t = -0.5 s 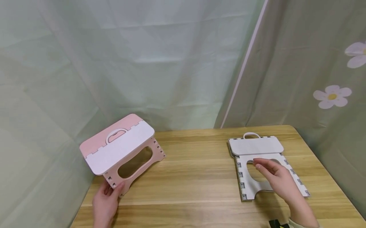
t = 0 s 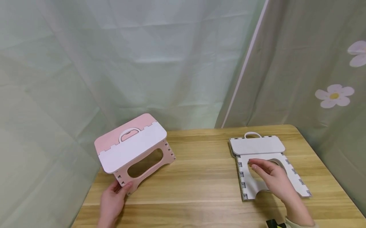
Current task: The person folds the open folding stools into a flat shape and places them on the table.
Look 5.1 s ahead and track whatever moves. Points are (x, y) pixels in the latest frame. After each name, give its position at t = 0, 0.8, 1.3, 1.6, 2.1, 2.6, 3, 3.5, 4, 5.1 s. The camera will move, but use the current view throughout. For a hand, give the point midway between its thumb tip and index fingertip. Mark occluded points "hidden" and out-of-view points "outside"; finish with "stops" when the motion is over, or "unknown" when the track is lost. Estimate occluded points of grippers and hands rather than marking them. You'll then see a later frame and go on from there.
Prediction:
pink and white folding stool: (135, 151) (170, 153) (177, 154) (183, 154) (188, 153) stops
left hand: (120, 180) (148, 177) (153, 175) (158, 173) (162, 176) stops
right hand: (245, 163) (228, 167) (210, 168) (208, 169) (205, 171) (205, 176) (206, 178) (205, 179) (204, 178) (204, 175)

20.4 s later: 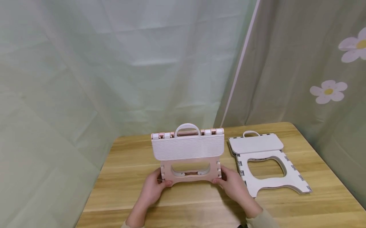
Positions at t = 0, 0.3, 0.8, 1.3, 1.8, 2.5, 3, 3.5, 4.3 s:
pink and white folding stool: (189, 156) (189, 157) (189, 158) (193, 162) (195, 166) stops
left hand: (165, 177) (166, 181) (162, 183) (165, 183) (167, 185) stops
right hand: (207, 175) (210, 178) (211, 180) (214, 182) (214, 187) (215, 184) stops

